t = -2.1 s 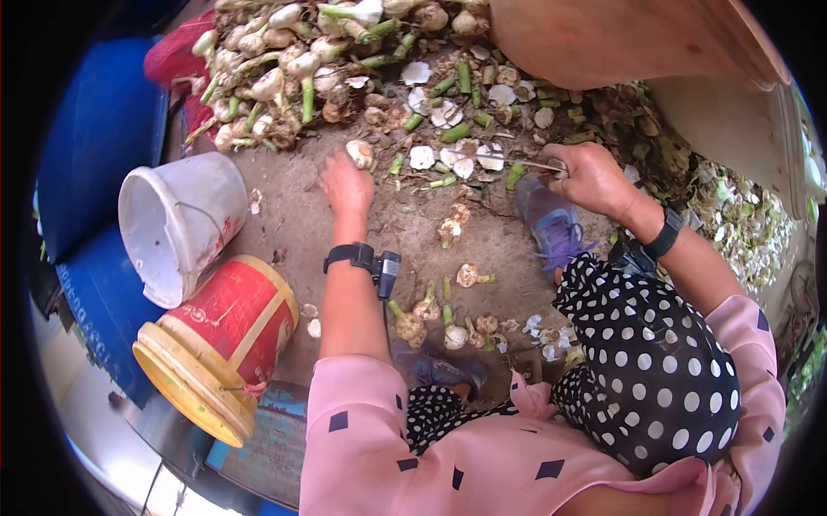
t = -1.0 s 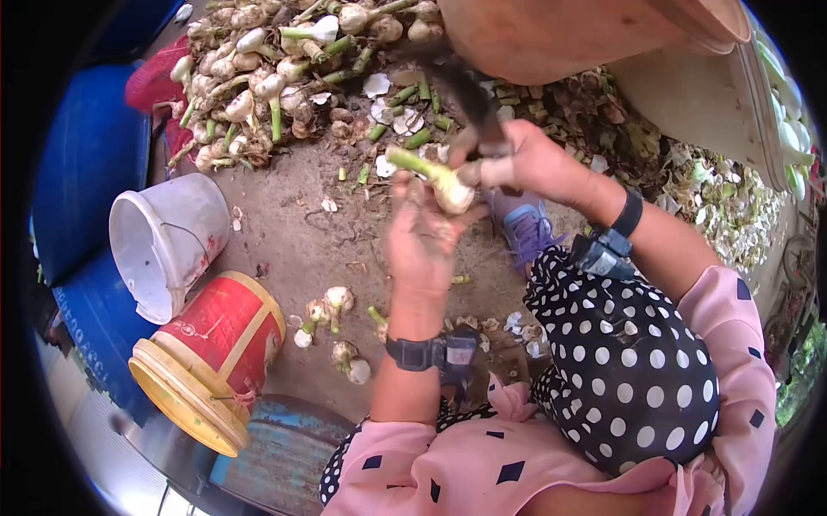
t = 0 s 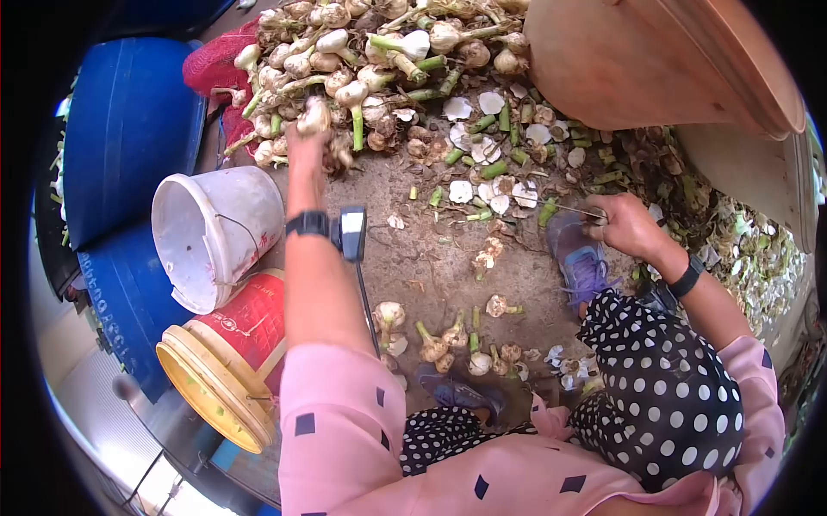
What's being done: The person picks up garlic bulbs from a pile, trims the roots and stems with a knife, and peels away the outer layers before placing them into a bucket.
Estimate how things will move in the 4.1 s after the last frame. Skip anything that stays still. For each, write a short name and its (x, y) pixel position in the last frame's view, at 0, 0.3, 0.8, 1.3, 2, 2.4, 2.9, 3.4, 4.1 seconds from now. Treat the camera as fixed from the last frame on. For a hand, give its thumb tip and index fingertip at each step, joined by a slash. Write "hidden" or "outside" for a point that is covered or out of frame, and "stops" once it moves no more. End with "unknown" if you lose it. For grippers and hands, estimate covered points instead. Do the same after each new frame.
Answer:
curved knife: (569, 209) (519, 235) (534, 254) (595, 140) (569, 210) (568, 212) (507, 258) (586, 139) (533, 213)
garlic bulb: (313, 119) (455, 218) (502, 243) (531, 229) (408, 366) hidden hidden hidden hidden
garlic bulb: hidden hidden hidden hidden hidden (353, 177) (513, 230) (574, 241) (530, 276)
left hand: (328, 131)/(306, 120) (469, 241)/(439, 193) (522, 275)/(525, 247) (525, 229)/(499, 186) (344, 207)/(333, 196) (375, 183)/(352, 160) (513, 254)/(503, 221) (539, 220)/(501, 173) (519, 247)/(521, 238)
right hand: (590, 235)/(584, 210) (582, 236)/(561, 210) (587, 233)/(582, 220) (575, 225)/(555, 206) (591, 237)/(589, 224) (589, 235)/(584, 220) (573, 240)/(567, 224) (578, 220)/(566, 209) (577, 229)/(555, 201)

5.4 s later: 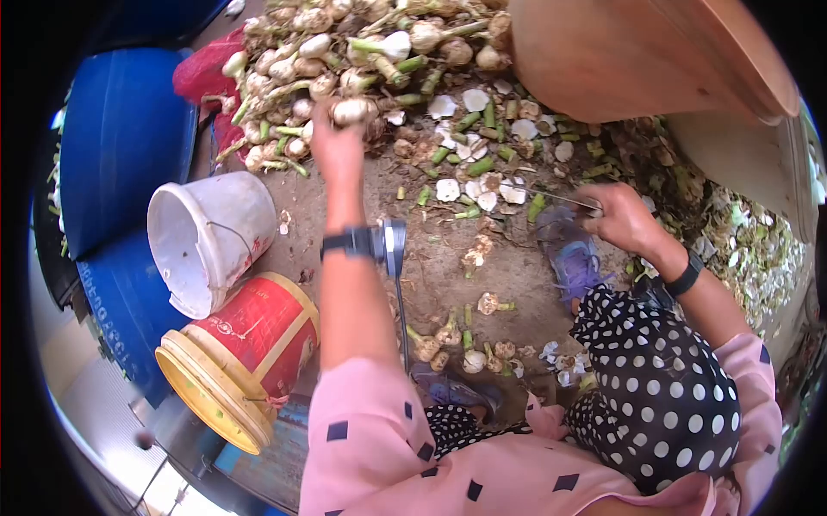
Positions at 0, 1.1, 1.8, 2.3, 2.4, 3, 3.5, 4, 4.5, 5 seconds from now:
curved knife: (561, 197) (569, 114) (563, 193) (563, 196) (551, 200) (536, 151) (517, 238) (523, 245) (575, 180) (512, 215)
garlic bulb: (349, 112) (563, 232) (416, 325) hidden hidden hidden hidden hidden hidden hidden
garlic bulb: hidden (334, 144) (334, 144) (378, 195) (420, 231) (518, 239) (515, 208) (520, 220) (402, 364) hidden
garlic bulb: hidden hidden hidden (337, 155) (337, 155) (337, 155) (337, 155) (337, 155) (337, 155) (437, 208)
left hand: (364, 121)/(338, 100) (524, 205)/(530, 146) (407, 265)/(393, 239) (371, 193)/(364, 187) (411, 230)/(404, 214) (533, 224)/(519, 199) (516, 243)/(526, 228) (538, 264)/(537, 235) (366, 264)/(350, 234) (445, 237)/(433, 196)
right hand: (585, 224)/(578, 205) (565, 206)/(547, 193) (588, 227)/(582, 213) (587, 227)/(585, 214) (581, 231)/(574, 213) (558, 222)/(546, 208) (579, 216)/(573, 203) (580, 210)/(580, 198) (599, 209)/(595, 190) (573, 217)/(553, 195)

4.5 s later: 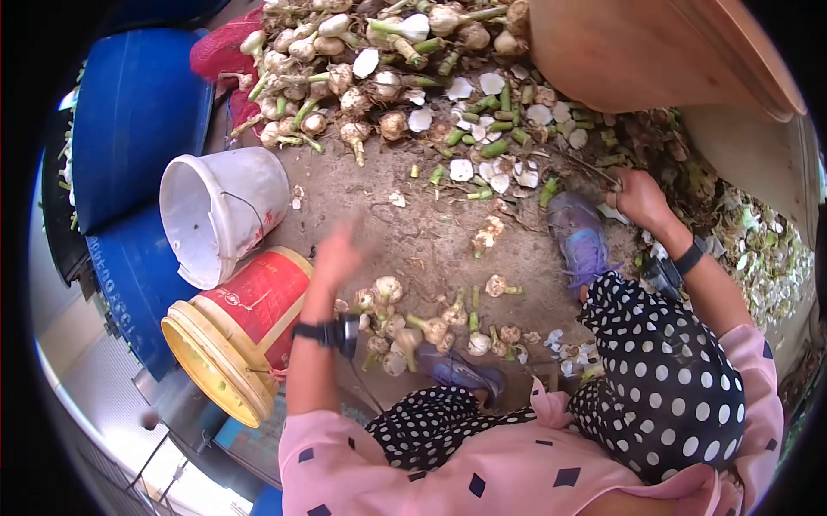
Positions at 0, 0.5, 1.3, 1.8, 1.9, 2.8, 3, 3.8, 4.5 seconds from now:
curved knife: (588, 166) (523, 195) (589, 104) (574, 188) (565, 182) (515, 227) (536, 224) (593, 174) (564, 179)
garlic bulb: (354, 133) (449, 185) (567, 200) (454, 279) hidden hidden hidden hidden hidden
garlic bulb: (393, 125) (393, 125) (393, 125) (393, 125) (393, 125) (523, 212) (540, 218) (412, 280) (448, 286)
left hand: (377, 240)/(362, 209) (456, 215)/(446, 174) (539, 193)/(528, 162) (484, 274)/(485, 252) (434, 268)/(434, 235) (528, 243)/(526, 223) (546, 267)/(552, 232) (419, 291)/(439, 269) (360, 163)/(355, 162)
right hand: (611, 196)/(607, 178) (584, 201)/(565, 177) (576, 185)/(559, 173) (597, 210)/(587, 197) (592, 212)/(587, 199) (578, 212)/(576, 197) (589, 202)/(585, 187) (618, 212)/(613, 199) (592, 209)/(589, 189)

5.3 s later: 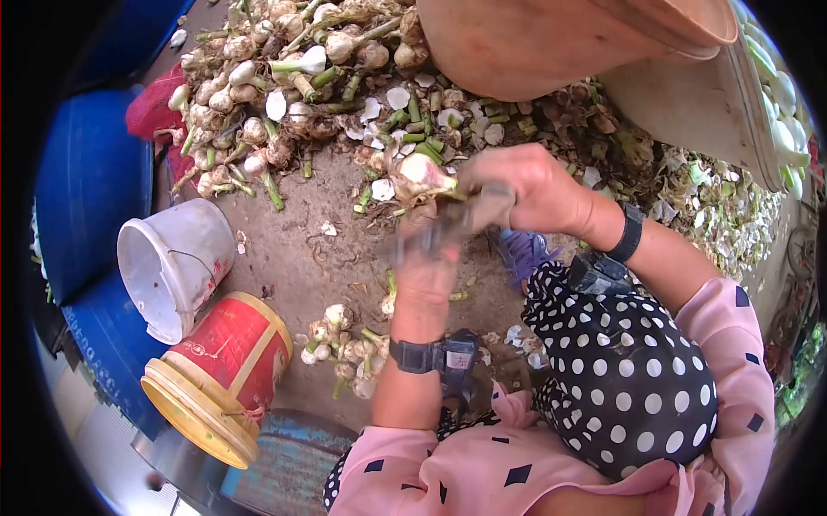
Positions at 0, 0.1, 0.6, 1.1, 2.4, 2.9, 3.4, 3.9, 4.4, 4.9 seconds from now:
curved knife: (446, 227) (438, 267) (440, 222) (505, 168) (513, 90) (484, 170) (497, 163) (411, 221) (448, 139) (427, 228)
garlic bulb: (417, 177) (414, 188) (441, 207) (372, 353) hidden hidden hidden hidden hidden hidden
garlic bulb: (256, 163) (256, 163) (256, 163) (256, 163) (473, 233) (423, 265) (351, 343) hidden hidden hidden
garlic bulb: hidden hidden hidden hidden (262, 186) (262, 186) (246, 174) (413, 228) (421, 185) (436, 200)
left hand: (436, 199)/(425, 172) (436, 199)/(434, 174) (456, 244)/(453, 218) (284, 228)/(264, 207) (470, 223)/(446, 161) (430, 263)/(426, 236) (265, 164)/(251, 165) (441, 239)/(444, 228) (433, 202)/(411, 170) (432, 237)/(428, 210)
right hand: (473, 200)/(469, 186) (487, 217)/(483, 210) (494, 188)/(488, 174) (530, 187)/(525, 162) (496, 167)/(483, 161) (514, 187)/(506, 171) (516, 192)/(518, 182) (485, 209)/(455, 186) (476, 197)/(470, 178) (494, 197)/(484, 182)

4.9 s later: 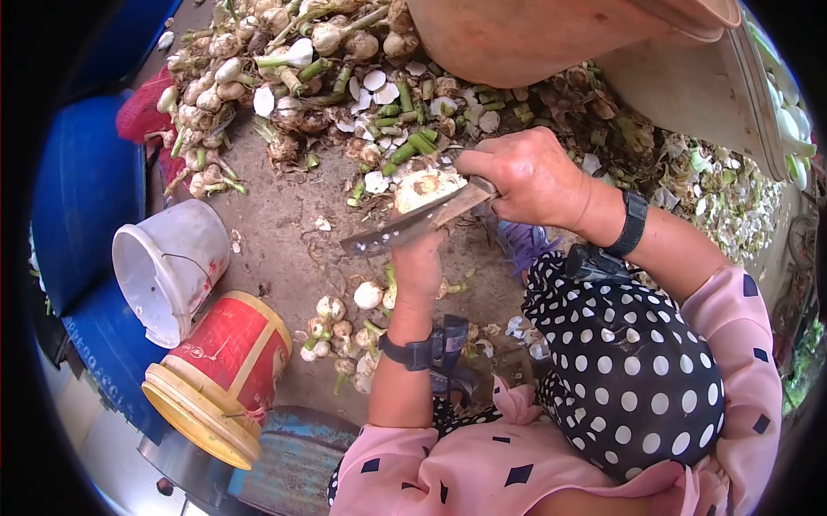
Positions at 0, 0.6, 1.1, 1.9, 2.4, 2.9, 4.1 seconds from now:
curved knife: (420, 221) (512, 139) (498, 164) (456, 110) (412, 203) (405, 235) (429, 186)
garlic bulb: (428, 192) (323, 326) hidden hidden hidden hidden hidden
garlic bulb: (284, 148) (284, 148) (296, 153) (421, 213) (398, 196) (414, 202) hidden
left hand: (427, 230)/(423, 201) (341, 320)/(341, 288) (301, 146)/(285, 141) (436, 206)/(415, 190) (416, 217)/(392, 182) (432, 225)/(426, 209) (412, 228)/(402, 199)
right hand: (490, 186)/(479, 171) (528, 160)/(520, 145) (525, 183)/(516, 162) (479, 163)/(484, 163) (475, 196)/(451, 178) (477, 190)/(464, 177) (494, 189)/(473, 166)

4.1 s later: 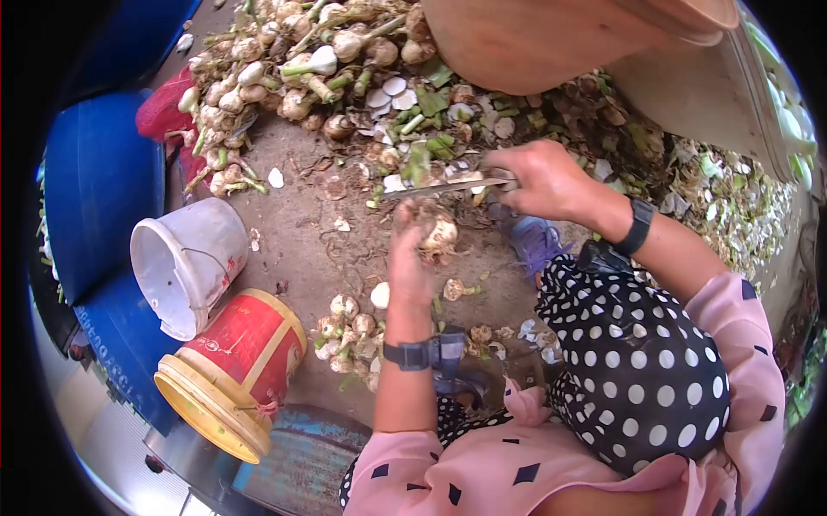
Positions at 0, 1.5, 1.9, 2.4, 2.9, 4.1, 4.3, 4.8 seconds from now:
curved knife: (446, 188) (542, 122) (506, 159) (492, 174) (469, 106) (525, 134) (507, 148) (451, 205)
garlic bulb: (437, 233) (409, 267) hidden hidden hidden hidden hidden hidden
garlic bulb: hidden hidden hidden (413, 211) (444, 204) (349, 307) stops
garlic bulb: hidden hidden hidden hidden hidden (466, 217) (466, 217) (458, 193)
left hand: (430, 228)/(421, 201) (425, 286)/(413, 241) (350, 210)/(339, 180) (418, 204)/(398, 178) (473, 211)/(433, 163) (364, 346)/(368, 319) (441, 259)/(434, 217) (470, 217)/(475, 201)
right hand: (508, 192)/(489, 170) (552, 145)/(544, 126) (536, 178)/(527, 156) (520, 191)/(507, 170) (492, 174)/(483, 163) (555, 164)/(552, 151) (535, 173)/(523, 154) (517, 191)/(505, 182)

